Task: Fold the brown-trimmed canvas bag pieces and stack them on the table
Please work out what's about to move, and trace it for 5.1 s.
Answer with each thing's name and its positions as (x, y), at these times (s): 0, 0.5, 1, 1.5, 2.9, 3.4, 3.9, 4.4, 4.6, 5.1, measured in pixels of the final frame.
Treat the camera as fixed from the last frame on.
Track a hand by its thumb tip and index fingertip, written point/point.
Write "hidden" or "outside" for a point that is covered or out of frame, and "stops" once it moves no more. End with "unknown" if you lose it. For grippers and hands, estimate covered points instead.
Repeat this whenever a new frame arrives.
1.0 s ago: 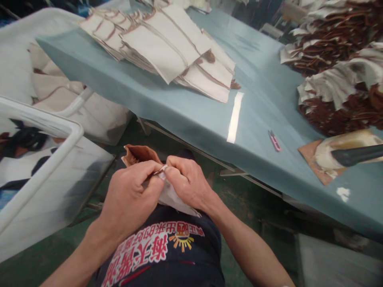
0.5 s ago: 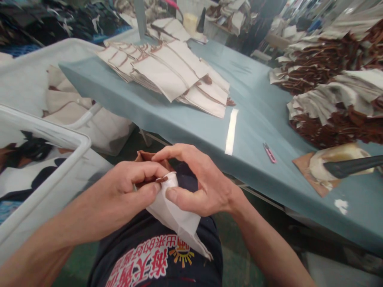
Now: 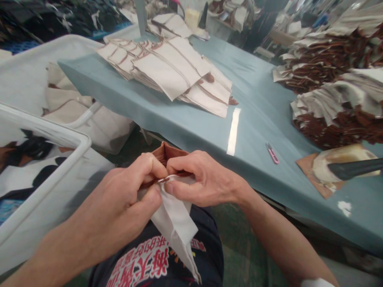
brown-trimmed white canvas bag piece: (171, 203) (168, 209) (170, 212) (180, 211) (172, 225) (177, 224) (170, 215) (180, 204) (182, 203) (170, 213)
left hand: (155, 183)/(162, 189) (157, 190)/(172, 195) (157, 194)/(170, 197) (170, 197)/(172, 208) (167, 229)/(150, 237) (179, 210)/(156, 232) (175, 252)/(145, 250) (163, 193)/(162, 205) (165, 193)/(173, 197) (168, 195)/(171, 206)
right hand: (167, 186)/(184, 186) (162, 194)/(177, 194) (170, 201)/(179, 200) (189, 201)/(190, 208) (180, 223)/(184, 234) (171, 220)/(195, 222) (161, 249)/(185, 250) (199, 171)/(201, 183) (199, 168)/(194, 177) (165, 205)/(182, 196)

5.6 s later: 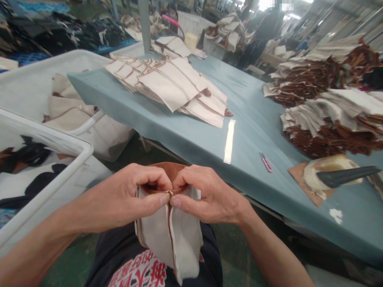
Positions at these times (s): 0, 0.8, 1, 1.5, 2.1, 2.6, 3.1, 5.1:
brown-trimmed white canvas bag piece: (169, 219) (164, 223) (165, 222) (166, 221) (164, 220) (161, 219) (158, 221) (159, 222)
left hand: (164, 194)/(163, 207) (158, 199)/(158, 210) (159, 201)/(155, 211) (157, 194)/(150, 206) (154, 193)/(160, 197) (150, 190)/(149, 202) (146, 195)/(147, 201) unknown
right hand: (167, 199)/(178, 200) (178, 191)/(173, 202) (180, 192)/(174, 199) (172, 197)/(170, 196) (165, 195)/(169, 201) (160, 197)/(167, 201) (160, 198)/(164, 201) (161, 207)/(161, 218)

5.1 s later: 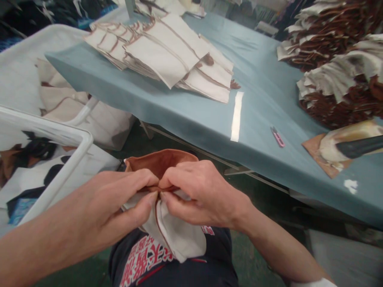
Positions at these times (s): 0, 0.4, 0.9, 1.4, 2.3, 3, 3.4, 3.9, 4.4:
brown-trimmed white canvas bag piece: (165, 203) (164, 207) (169, 210) (171, 214) (175, 205) (173, 204) (172, 204) (169, 207) (166, 203)
right hand: (165, 188)/(166, 199) (166, 200)/(178, 205) (161, 189)/(188, 197) (175, 207)/(202, 207) (199, 161)/(210, 176) (185, 159)/(198, 171) (181, 173)/(180, 176) (156, 188)/(159, 193) (161, 179)/(156, 189)

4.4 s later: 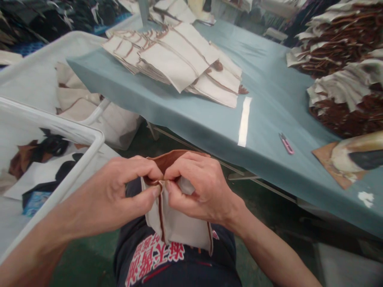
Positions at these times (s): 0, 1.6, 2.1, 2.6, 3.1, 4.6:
brown-trimmed white canvas bag piece: (177, 204) (186, 198) (187, 201) (187, 201) (189, 198) (183, 204)
right hand: (172, 180)/(168, 190) (186, 186)/(192, 184) (192, 183)/(191, 189) (192, 187)/(194, 194) (186, 178)/(197, 188) (203, 159)/(201, 172)

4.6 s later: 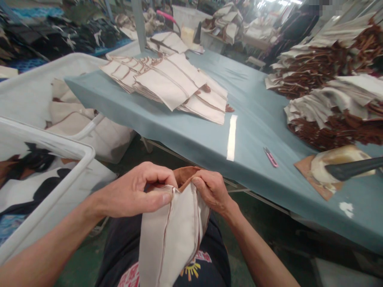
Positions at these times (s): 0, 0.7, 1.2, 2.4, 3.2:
brown-trimmed white canvas bag piece: (172, 225) (169, 228) (166, 229) (164, 230) (161, 233)
left hand: (173, 198)/(164, 204) (169, 200)/(156, 213) (164, 198)/(155, 213) (151, 192)/(151, 204) (146, 197)/(138, 211)
right hand: (193, 177)/(192, 189) (172, 199)/(182, 207) (175, 196)/(183, 203) (168, 197)/(172, 203) (165, 195)/(160, 206)

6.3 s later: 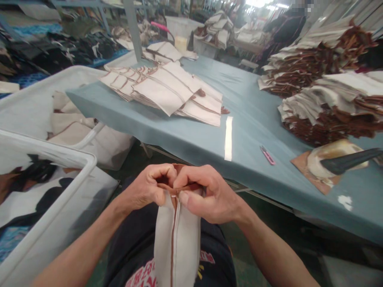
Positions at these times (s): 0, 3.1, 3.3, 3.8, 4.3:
brown-trimmed white canvas bag piece: (178, 225) (170, 219) (170, 222) (167, 217) (165, 204)
right hand: (181, 199)/(183, 201) (191, 204)/(202, 216) (202, 200)/(216, 212) (211, 184)/(208, 201) (179, 200)/(189, 207)

